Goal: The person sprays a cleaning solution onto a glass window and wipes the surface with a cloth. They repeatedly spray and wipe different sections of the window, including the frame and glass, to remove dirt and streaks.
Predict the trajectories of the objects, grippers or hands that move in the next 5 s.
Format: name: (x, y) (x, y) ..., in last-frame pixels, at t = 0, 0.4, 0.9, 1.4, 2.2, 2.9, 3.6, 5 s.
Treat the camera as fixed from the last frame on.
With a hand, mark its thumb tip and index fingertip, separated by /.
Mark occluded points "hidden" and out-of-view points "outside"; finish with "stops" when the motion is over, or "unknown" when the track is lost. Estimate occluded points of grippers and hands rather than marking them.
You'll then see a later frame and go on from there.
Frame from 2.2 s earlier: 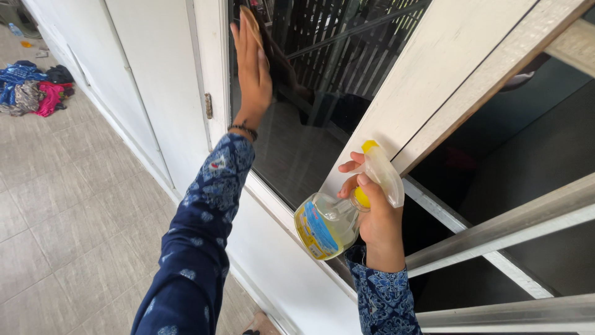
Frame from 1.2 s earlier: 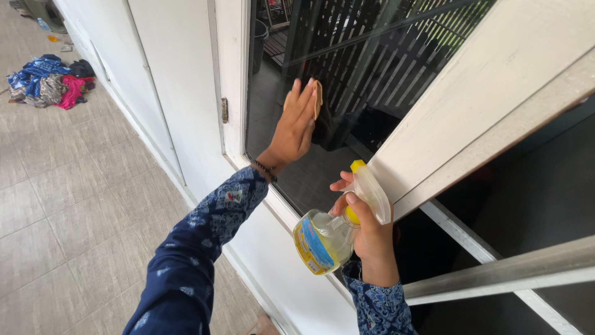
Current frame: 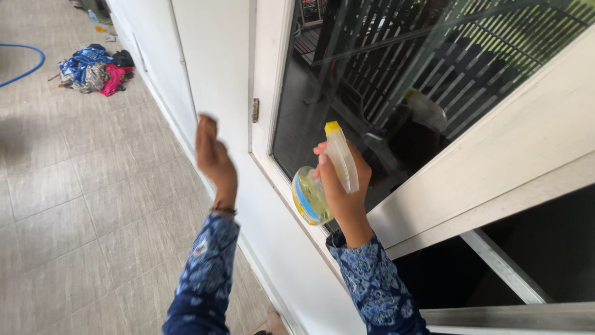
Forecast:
clear spray bottle with yellow nozzle: (322, 186) (302, 178) (324, 211) (355, 222) (361, 228) (351, 237) (350, 238) (352, 243)
small orange cloth: (208, 126) (174, 151) (350, 34) (352, 98) (335, 118) (324, 120) (295, 17) (293, 30)
left hand: (216, 138)/(208, 121) (180, 159)/(171, 144) (335, 55)/(336, 21) (345, 112)/(348, 82) (332, 139)/(333, 109) (324, 134)/(325, 106) (299, 39)/(291, 10) (295, 47)/(289, 22)
right hand: (323, 159)/(320, 153) (302, 146)/(300, 143) (334, 181)/(331, 171) (366, 195)/(360, 185) (375, 199)/(371, 188) (363, 209)/(357, 199) (362, 212)/(357, 203) (362, 214)/(357, 206)

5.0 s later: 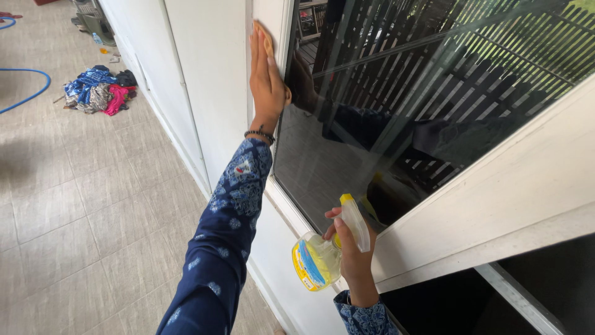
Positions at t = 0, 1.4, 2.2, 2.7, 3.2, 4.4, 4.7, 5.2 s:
clear spray bottle with yellow nozzle: (329, 251) (337, 266) (357, 288) (372, 299) (353, 296) (339, 293) (356, 305) (382, 328)
small orange cloth: (266, 42) (310, 110) (301, 163) (298, 123) (318, 214) (342, 151) (355, 135) (385, 197)
left hand: (269, 58)/(262, 34) (317, 129)/(305, 106) (309, 169)/(296, 154) (310, 138)/(299, 119) (301, 197)/(305, 191) (336, 163)/(331, 140) (351, 155)/(350, 123) (385, 228)/(387, 189)
right hand: (338, 221)/(334, 213) (349, 237)/(344, 227) (372, 261)/(367, 248) (387, 273)/(381, 258) (355, 270)/(354, 254) (351, 270)/(352, 258) (368, 280)/(369, 265) (394, 304)/(390, 287)

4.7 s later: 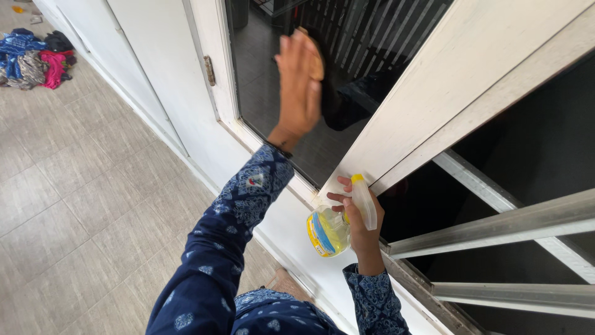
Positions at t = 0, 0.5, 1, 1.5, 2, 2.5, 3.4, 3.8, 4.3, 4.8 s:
clear spray bottle with yellow nozzle: (337, 223) (362, 238) (385, 248) (394, 253) (404, 262) (410, 263) (415, 270) (401, 267) (377, 259) (362, 255)
small orange cloth: (313, 58) (352, 118) (370, 104) (373, 109) (386, 89) (407, 116) (372, 124) (310, 118) (315, 99) (271, 93)
left hand: (313, 81)/(307, 46) (355, 148)/(352, 110) (377, 132)/(370, 89) (382, 136)/(370, 96) (387, 125)/(383, 81) (407, 149)/(405, 103) (380, 154)/(365, 114) (321, 128)/(304, 102) (331, 119)/(309, 87) (283, 103)/(268, 83)
right hand: (346, 200)/(345, 188) (371, 215)/(366, 202) (396, 223)/(390, 209) (406, 230)/(399, 215) (416, 238)/(408, 224) (423, 240)/(415, 225) (429, 247)/(420, 233) (412, 241)/(405, 226) (386, 235)/(380, 222) (373, 230)/(367, 217)

